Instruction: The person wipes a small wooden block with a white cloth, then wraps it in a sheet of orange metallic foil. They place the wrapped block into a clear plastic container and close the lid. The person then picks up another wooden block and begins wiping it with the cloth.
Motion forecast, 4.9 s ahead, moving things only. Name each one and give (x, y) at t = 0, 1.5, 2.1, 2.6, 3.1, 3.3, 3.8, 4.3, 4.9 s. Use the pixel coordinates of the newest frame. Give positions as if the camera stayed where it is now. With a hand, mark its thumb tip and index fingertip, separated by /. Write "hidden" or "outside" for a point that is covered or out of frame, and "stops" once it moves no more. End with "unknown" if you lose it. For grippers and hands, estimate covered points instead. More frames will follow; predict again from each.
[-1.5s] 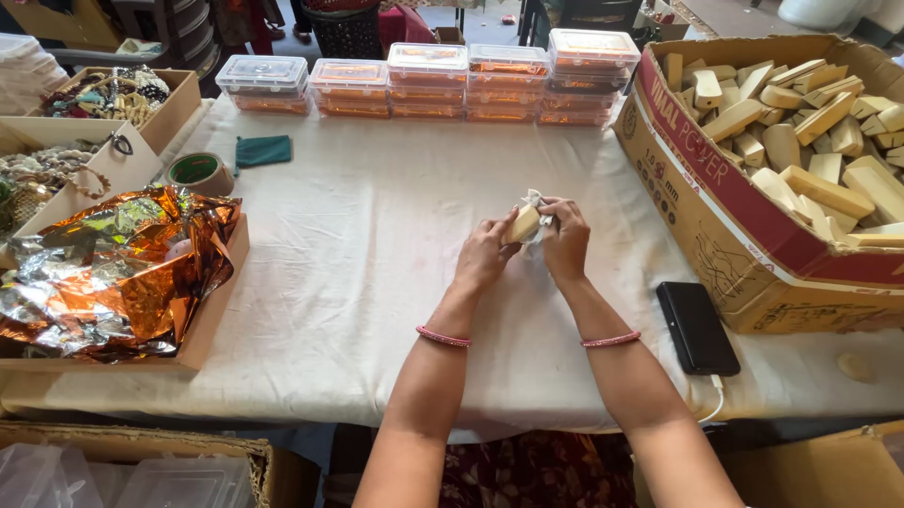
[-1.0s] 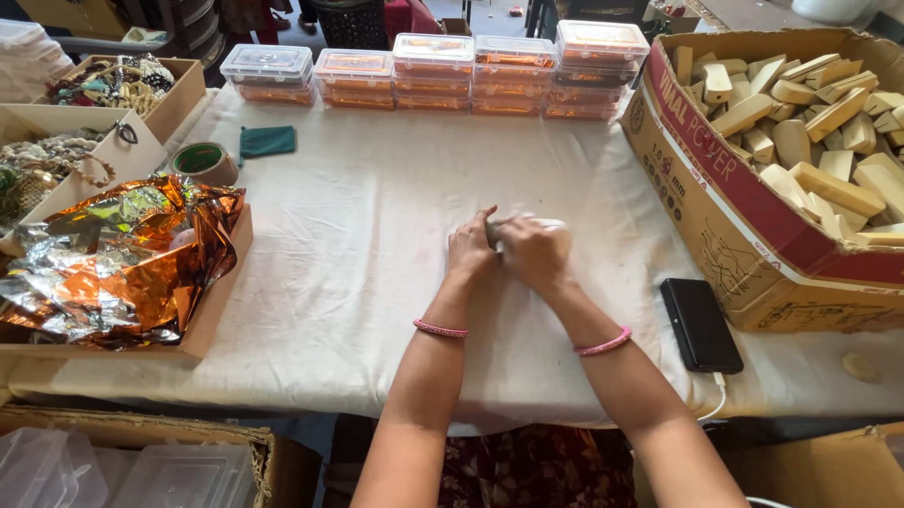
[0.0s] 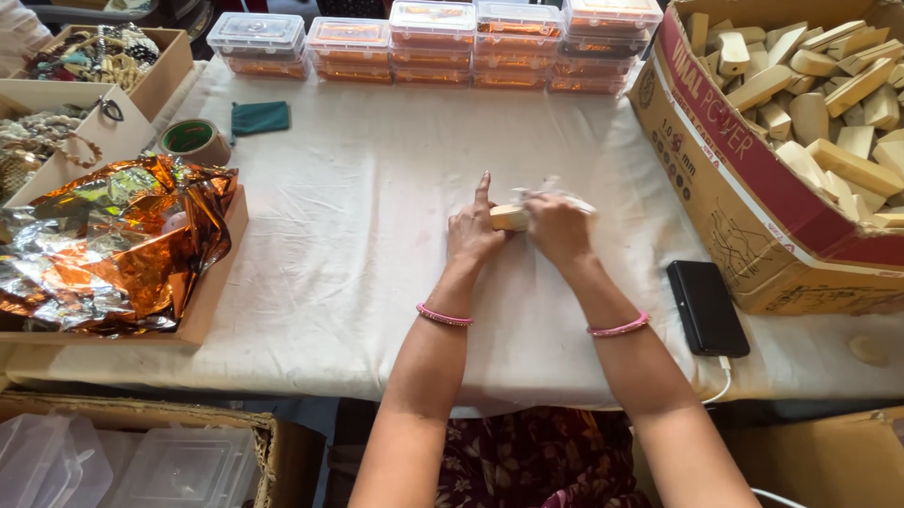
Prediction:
white cloth: (559, 200) (559, 222) (544, 192) (551, 209) (543, 211) (550, 190) (562, 211) stops
left hand: (511, 231)/(484, 171) (501, 229)/(476, 173) (507, 232)/(478, 172) (492, 226)/(477, 171) (489, 222)/(473, 171) (505, 234)/(475, 170) (497, 226)/(475, 169) (494, 225)/(475, 167) (505, 227)/(476, 168)
right hand: (534, 212)/(525, 205) (509, 221)/(494, 211) (545, 205)/(533, 194) (519, 222)/(502, 205) (506, 222)/(488, 207) (538, 209)/(521, 190) (522, 209)/(517, 195) (510, 214)/(500, 200) (510, 213)/(498, 203)

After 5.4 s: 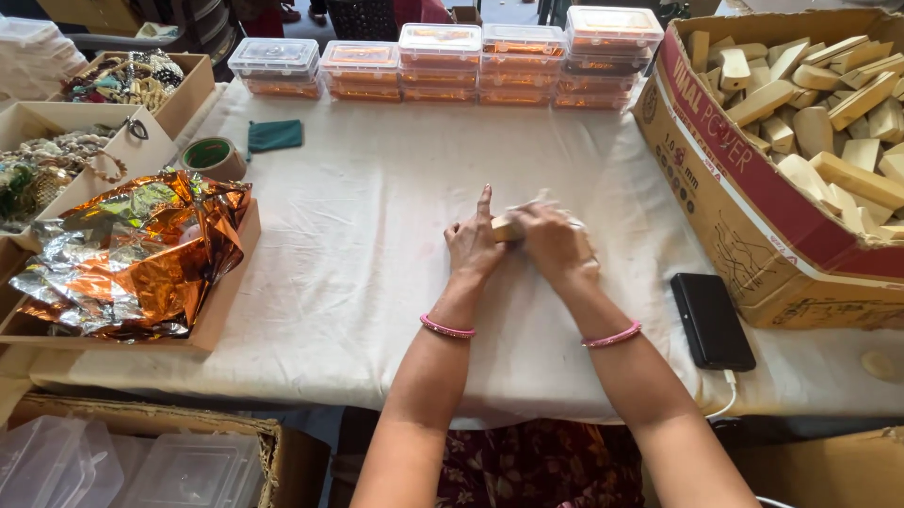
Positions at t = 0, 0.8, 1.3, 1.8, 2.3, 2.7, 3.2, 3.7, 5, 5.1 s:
white cloth: (562, 219) (492, 216) (489, 216) (479, 228) (527, 191) (530, 194) (533, 211) (494, 220) (528, 233) (532, 240)
small wooden block: (506, 230) (479, 204) (478, 204) (461, 200) (498, 225) (499, 219) (504, 230) (470, 204) (502, 228) (501, 220)
small wooden block: hidden (492, 187) (492, 200) (472, 200) hidden hidden hidden hidden hidden hidden
left hand: (508, 242)/(485, 185) (466, 197)/(494, 192) (462, 197)/(494, 197) (441, 195)/(466, 186) (488, 208)/(505, 189) (492, 208)/(504, 188) (515, 250)/(477, 187) (451, 190)/(456, 182) (506, 244)/(489, 198) (512, 231)/(487, 194)
right hand: (530, 229)/(515, 216) (498, 233)/(484, 219) (498, 247)/(482, 229) (487, 253)/(468, 240) (520, 220)/(506, 201) (525, 215)/(511, 196) (527, 227)/(517, 218) (496, 243)/(486, 229) (537, 222)/(524, 217) (538, 221)/(526, 213)

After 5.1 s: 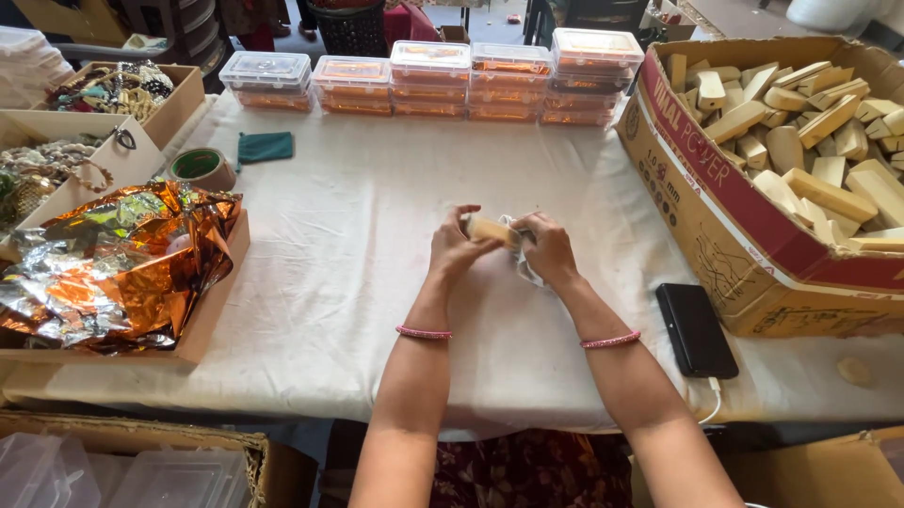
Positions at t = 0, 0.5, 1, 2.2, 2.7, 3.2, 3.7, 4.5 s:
white cloth: (520, 251) (514, 230) (532, 227) (523, 226) (527, 229) (527, 237) (481, 229) (490, 229)
small wooden block: (490, 231) (492, 237) (504, 219) (503, 225) (508, 224) (512, 227) (473, 205) (468, 206)
left hand: (501, 242)/(476, 207) (484, 225)/(499, 210) (511, 231)/(507, 200) (509, 236)/(509, 205) (511, 238)/(512, 204) (511, 240)/(513, 209) (451, 211)/(463, 188) (448, 209)/(468, 195)
right hand: (526, 233)/(513, 225) (517, 229)/(507, 213) (537, 214)/(533, 195) (531, 223)/(517, 208) (537, 223)/(524, 210) (540, 223)/(524, 206) (490, 252)/(476, 241) (488, 246)/(472, 233)

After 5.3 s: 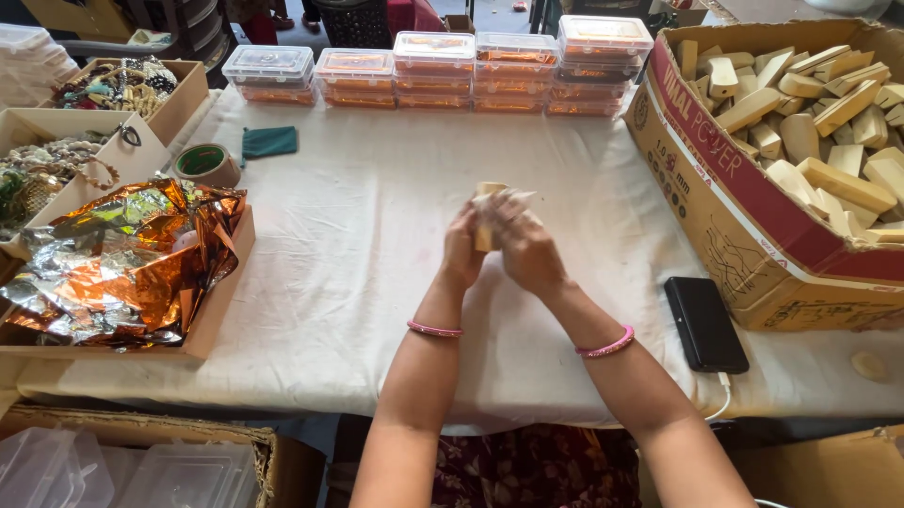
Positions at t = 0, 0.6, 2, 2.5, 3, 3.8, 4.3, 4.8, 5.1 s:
white cloth: (503, 206) (490, 226) (502, 217) (491, 215) (512, 198) (504, 224) (516, 234) (515, 212) (478, 227)
small wooden block: (486, 217) (467, 200) (480, 232) (474, 221) (490, 233) (496, 235) (490, 229) (494, 242) (478, 197)
left hand: (471, 207)/(482, 189) (447, 202)/(471, 189) (497, 236)/(464, 187) (455, 194)/(472, 196) (481, 210)/(491, 197) (492, 240)/(480, 184) (507, 240)/(473, 188) (492, 209)/(509, 206) (458, 196)/(492, 194)
right hand: (507, 229)/(489, 206) (472, 267)/(469, 240) (501, 236)/(486, 219) (496, 237)/(479, 219) (507, 222)/(499, 205) (509, 230)/(500, 211) (514, 230)/(511, 215) (510, 223)/(506, 207) (478, 248)/(469, 228)

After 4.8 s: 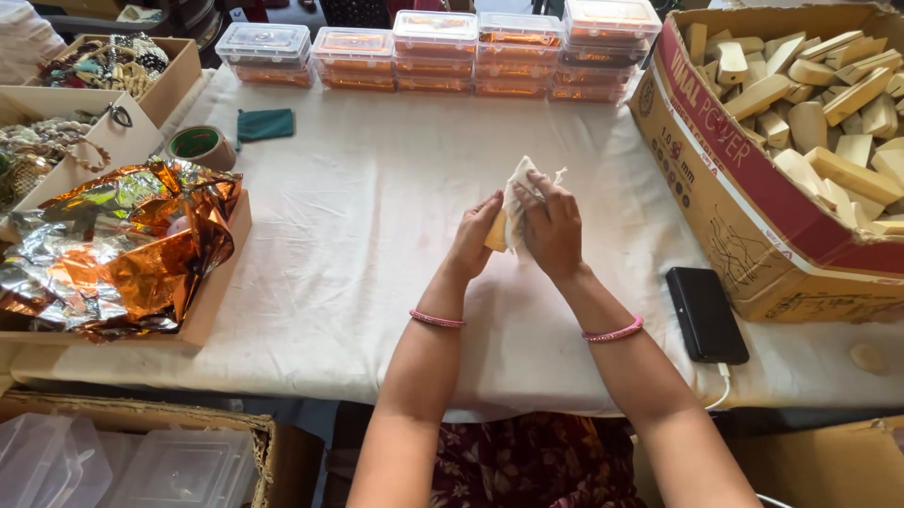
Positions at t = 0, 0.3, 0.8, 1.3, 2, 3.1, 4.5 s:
white cloth: (520, 198) (481, 214) (530, 219) (527, 225) (493, 192) (484, 213) (514, 173)
small wooden block: (497, 229) (482, 181) (515, 205) (515, 205) (483, 213) (472, 186) (494, 224)
left hand: (496, 195)/(513, 192) (461, 180)/(497, 179) (526, 209)/(520, 186) (521, 213)/(520, 190) (468, 193)/(483, 181) (452, 186)/(479, 173) (491, 195)/(507, 188)
right hand: (515, 209)/(511, 193) (481, 235)/(473, 214) (542, 192)/(538, 187) (533, 192)/(527, 182) (495, 221)/(496, 194) (483, 237)/(470, 215) (512, 210)/(505, 183)

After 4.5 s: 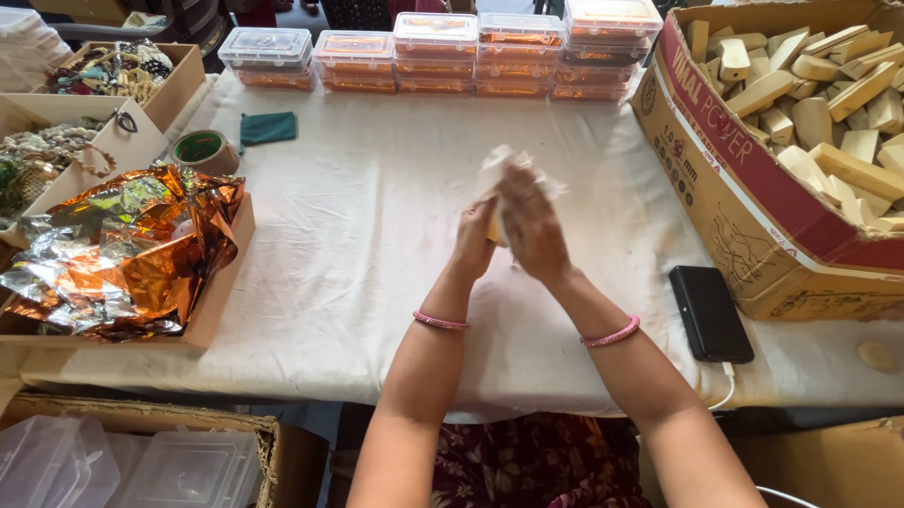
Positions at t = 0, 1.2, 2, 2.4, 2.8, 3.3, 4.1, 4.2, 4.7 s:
white cloth: (514, 172) (577, 222) (577, 222) (577, 222) (563, 247) (517, 188) (513, 216) (502, 205) (520, 195)
small wooden block: (496, 223) (461, 203) (484, 201) (487, 204) (471, 222) (500, 266) (493, 233) (483, 224) (503, 240)
small wooden block: hidden (520, 208) (503, 202) (501, 205) (486, 227) (504, 269) (496, 242) (488, 221) (509, 251)
left hand: (492, 194)/(508, 187) (464, 198)/(464, 193) (479, 200)/(469, 183) (489, 204)/(478, 188) (465, 215)/(471, 201) (502, 237)/(515, 224) (492, 226)/(475, 218) (476, 210)/(461, 208) (504, 213)/(514, 212)
right hand: (513, 209)/(505, 182) (522, 222)/(535, 200) (516, 219)/(524, 192) (506, 223)/(509, 197) (533, 229)/(557, 190) (507, 231)/(521, 194) (534, 218)/(524, 221) (516, 223)/(511, 220) (513, 197)/(525, 187)

